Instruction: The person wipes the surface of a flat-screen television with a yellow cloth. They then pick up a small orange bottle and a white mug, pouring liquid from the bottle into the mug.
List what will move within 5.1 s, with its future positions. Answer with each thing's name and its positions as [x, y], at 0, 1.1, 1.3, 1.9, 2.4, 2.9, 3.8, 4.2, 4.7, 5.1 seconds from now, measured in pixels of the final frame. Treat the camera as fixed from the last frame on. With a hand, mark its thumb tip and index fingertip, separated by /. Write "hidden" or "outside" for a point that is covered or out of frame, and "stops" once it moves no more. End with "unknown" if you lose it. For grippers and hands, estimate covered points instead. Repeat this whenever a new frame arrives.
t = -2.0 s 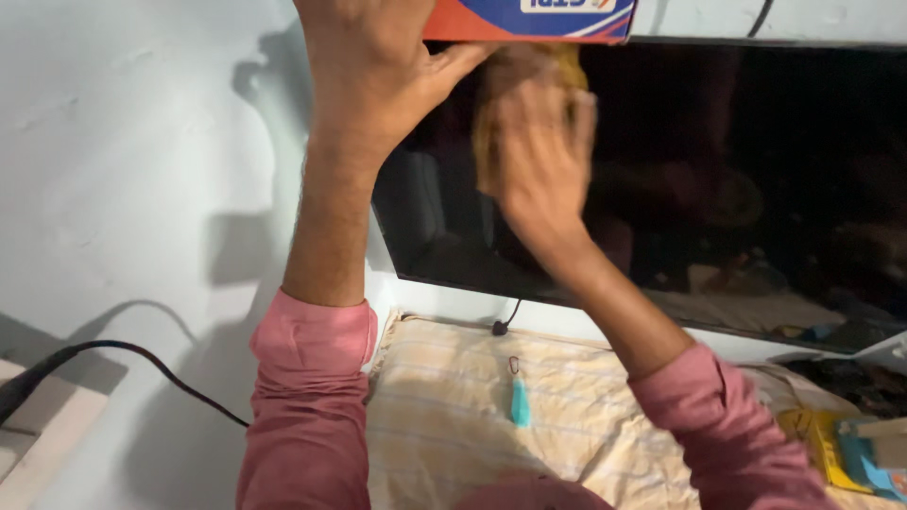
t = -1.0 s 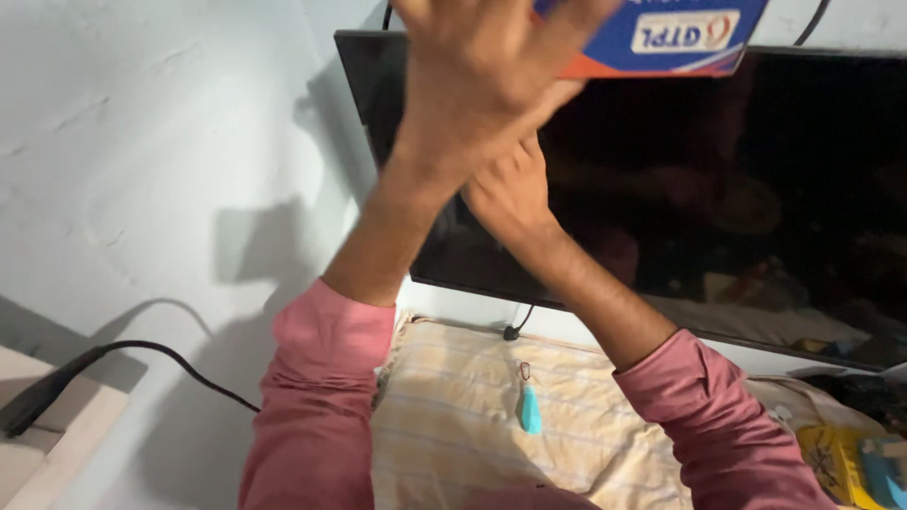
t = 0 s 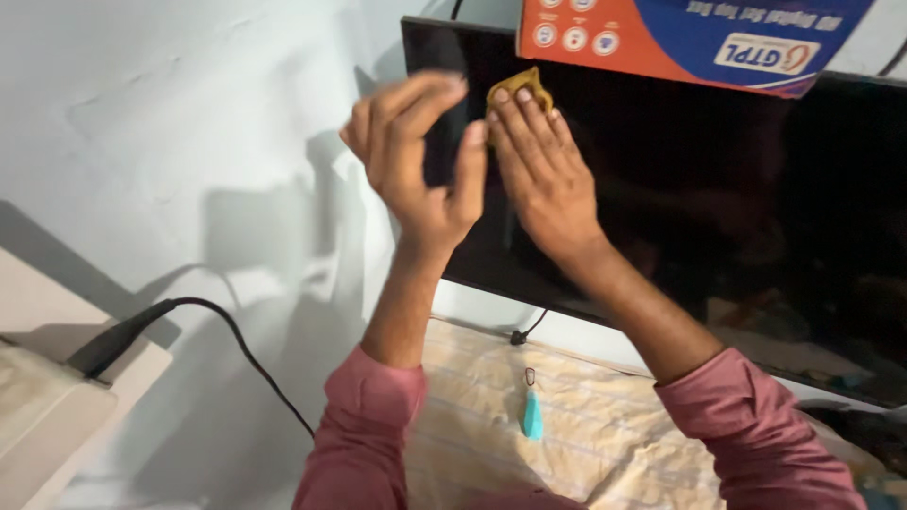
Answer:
yellow cloth: [519, 102] [468, 52] [482, 50] [462, 75] [449, 64] [445, 59] [427, 56] [430, 80] [454, 114] [474, 94]
left hand: [480, 117]/[464, 86] [465, 192]/[443, 99] [475, 191]/[451, 92] [481, 62]/[472, 17] [451, 58]/[461, 16] [486, 97]/[471, 41] [464, 126]/[424, 70] [469, 147]/[422, 102] [489, 171]/[448, 121] [507, 167]/[473, 114]
right hand: [510, 152]/[495, 105] [461, 104]/[468, 44] [466, 101]/[474, 36] [506, 183]/[507, 134] [510, 206]/[510, 176] [497, 204]/[502, 167] [387, 157]/[409, 70] [389, 182]/[410, 97] [413, 192]/[446, 121] [431, 179]/[478, 108]

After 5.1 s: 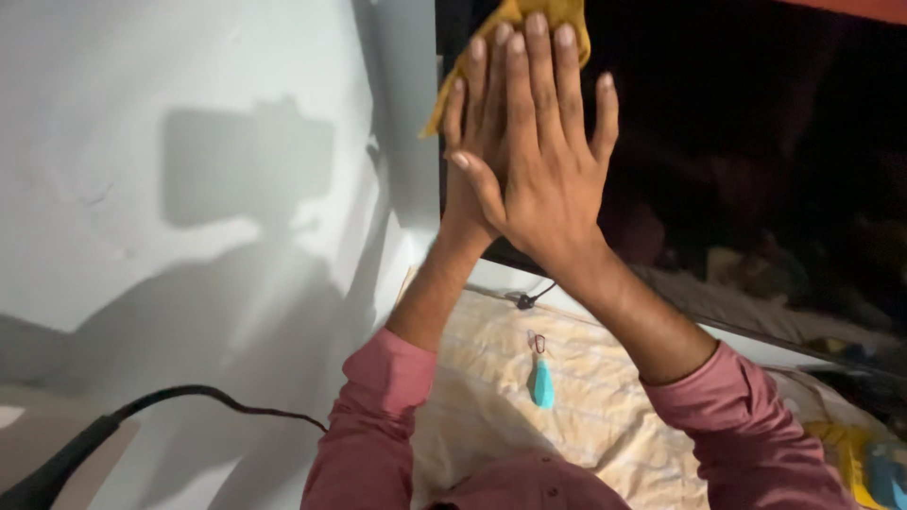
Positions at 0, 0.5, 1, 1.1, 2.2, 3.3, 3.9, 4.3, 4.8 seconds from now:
yellow cloth: [522, 31] [497, 29] [472, 88] [474, 92] [450, 74] [481, 203] [473, 104] [470, 183] [459, 168]
left hand: [554, 130]/[516, 58] [540, 125]/[485, 59] [539, 158]/[474, 111] [541, 159]/[476, 112] [516, 142]/[469, 89] [517, 223]/[493, 192] [523, 155]/[466, 96] [522, 214]/[481, 182] [517, 203]/[474, 167]
right hand: [461, 148]/[528, 52] [447, 141]/[495, 45] [440, 191]/[459, 105] [440, 195]/[459, 110] [426, 176]/[438, 98] [466, 264]/[474, 213] [475, 248]/[495, 188] [481, 284]/[493, 233] [482, 263]/[499, 208]

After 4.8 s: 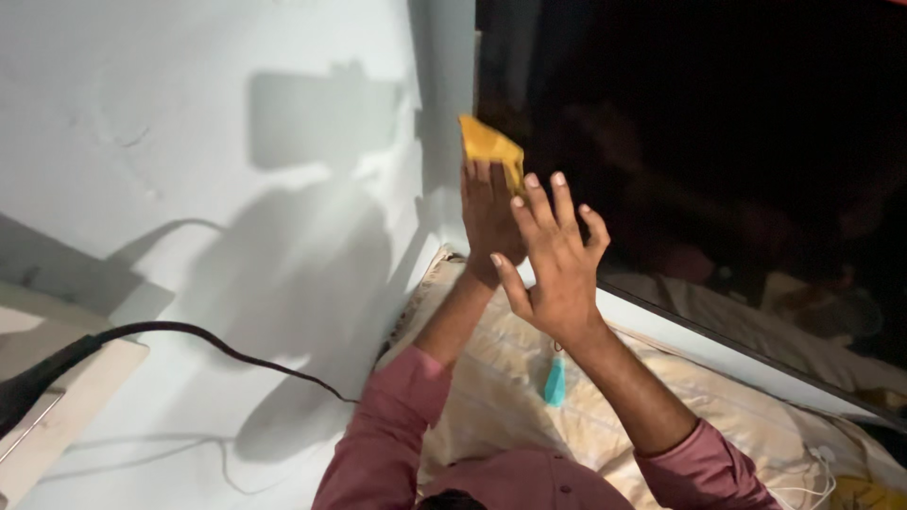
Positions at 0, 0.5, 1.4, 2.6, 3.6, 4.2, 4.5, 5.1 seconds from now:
yellow cloth: [492, 150] [485, 118] [488, 186] [495, 235] [578, 281] [799, 382] [865, 408] outside
left hand: [547, 193]/[506, 151] [535, 175]/[495, 132] [536, 223]/[512, 192] [481, 294]/[496, 250] [595, 332]/[588, 290] [746, 428]/[771, 388] [811, 446]/[842, 407] outside
right hand: [498, 249]/[521, 195] [469, 244]/[481, 194] [466, 250]/[483, 198] [477, 296]/[494, 249] [553, 328]/[580, 293] [779, 410]/[810, 390] [821, 440]/[869, 415] outside

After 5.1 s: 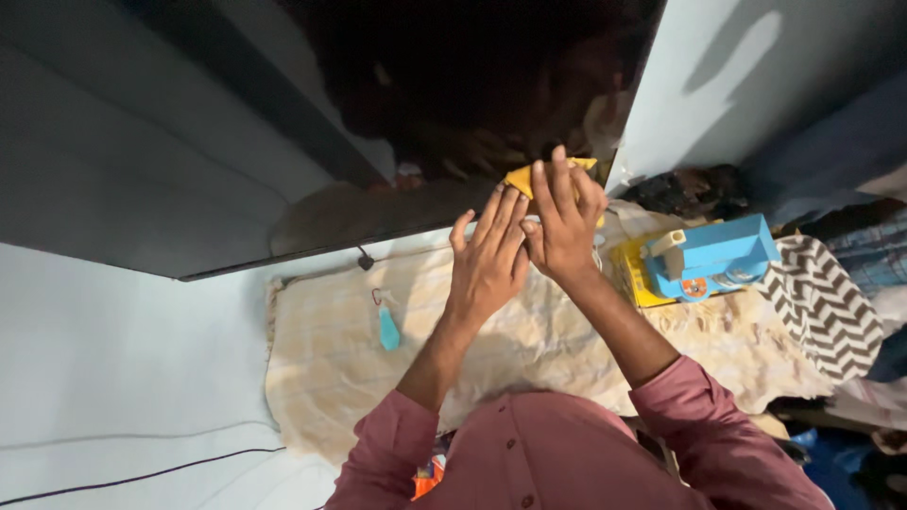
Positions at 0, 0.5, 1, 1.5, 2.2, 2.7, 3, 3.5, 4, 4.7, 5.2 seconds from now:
yellow cloth: [546, 178] [563, 163] [559, 218] [485, 339] [570, 386] [711, 494] outside outside outside outside [776, 509]
left hand: [522, 237]/[522, 198] [516, 261]/[523, 224] [490, 321]/[488, 298] [494, 359]/[491, 348] [553, 372]/[548, 375] [674, 476]/[665, 462] outside outside/[802, 509] [759, 490]/[764, 488] outside/[772, 509] [729, 471]/[727, 465]
right hand: [525, 218]/[540, 165] [517, 187]/[548, 142] [567, 222]/[556, 207] [485, 332]/[479, 321] [594, 405]/[594, 401] outside outside outside outside outside outside

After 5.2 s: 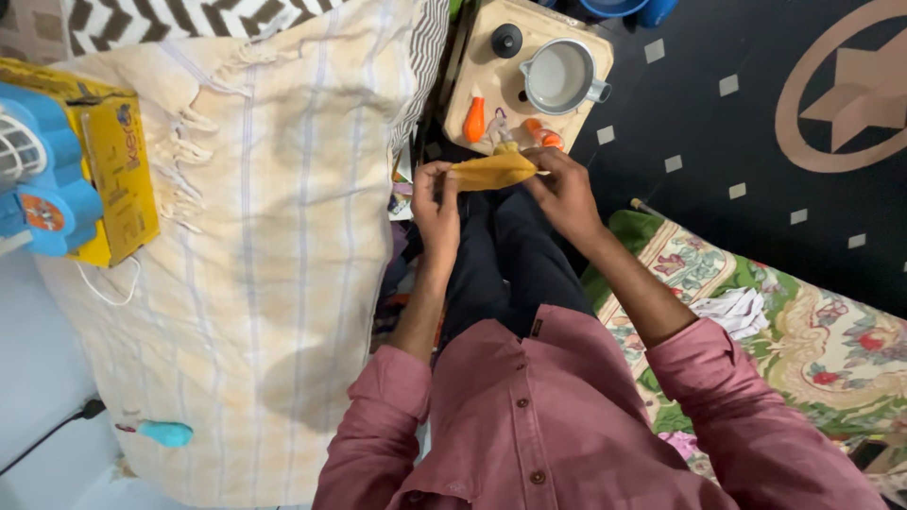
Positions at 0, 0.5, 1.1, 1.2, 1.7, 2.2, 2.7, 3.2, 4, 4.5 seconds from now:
yellow cloth: [492, 171] [513, 171] [504, 221] [504, 235] [522, 233] [492, 142] [504, 96] stops
small orange bottle: [475, 120] [475, 120] [475, 120] [475, 120] [475, 120] [475, 120] [475, 120] [478, 118] [488, 140] [513, 158]
left hand: [451, 172]/[447, 167] [503, 183]/[494, 168] [491, 206]/[484, 187] [494, 212]/[487, 193] [514, 225]/[506, 206] [490, 137]/[480, 132] [495, 120]/[486, 113] [486, 128]/[464, 114] [498, 155]/[479, 140] [522, 166]/[504, 148]
right hand: [524, 176]/[521, 159] [521, 185]/[525, 161] [518, 219]/[518, 194] [519, 228]/[516, 212] [534, 221]/[536, 215] [521, 192]/[522, 180] [560, 169]/[561, 163] [549, 161]/[563, 139] [569, 160]/[567, 128] [565, 166]/[557, 148]

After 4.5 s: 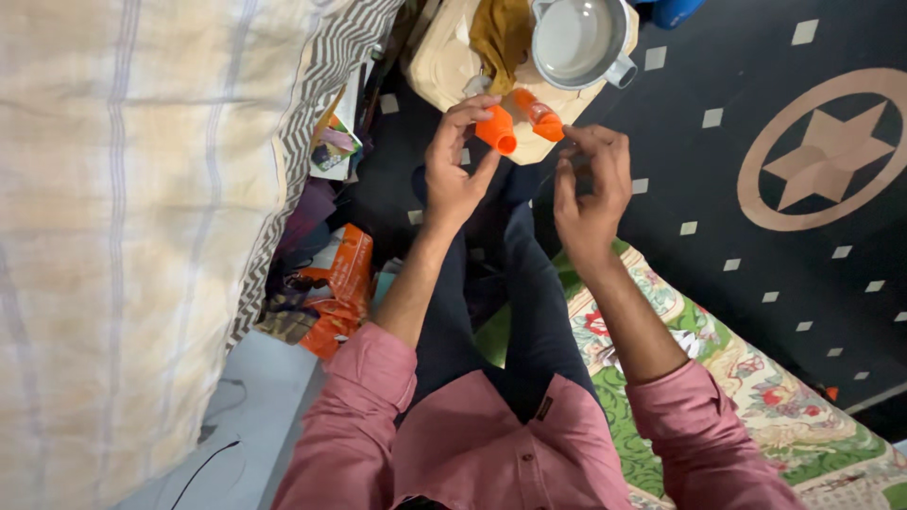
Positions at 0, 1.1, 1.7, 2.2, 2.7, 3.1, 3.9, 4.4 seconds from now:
small orange bottle: [496, 130] [469, 153] [488, 135] [503, 117] [515, 112] [502, 107] [574, 36] [515, 48]
left hand: [504, 145]/[488, 112] [462, 168]/[467, 140] [499, 150]/[487, 122] [508, 131]/[503, 101] [516, 129]/[515, 99] [511, 120]/[501, 89] [569, 57]/[581, 15] [514, 68]/[510, 28]
right hand: [566, 158]/[565, 129] [539, 166]/[542, 153] [540, 150]/[556, 119] [559, 130]/[559, 127] [554, 129]/[561, 128] [560, 129]/[564, 127] [589, 148]/[594, 142] [600, 66]/[631, 55]

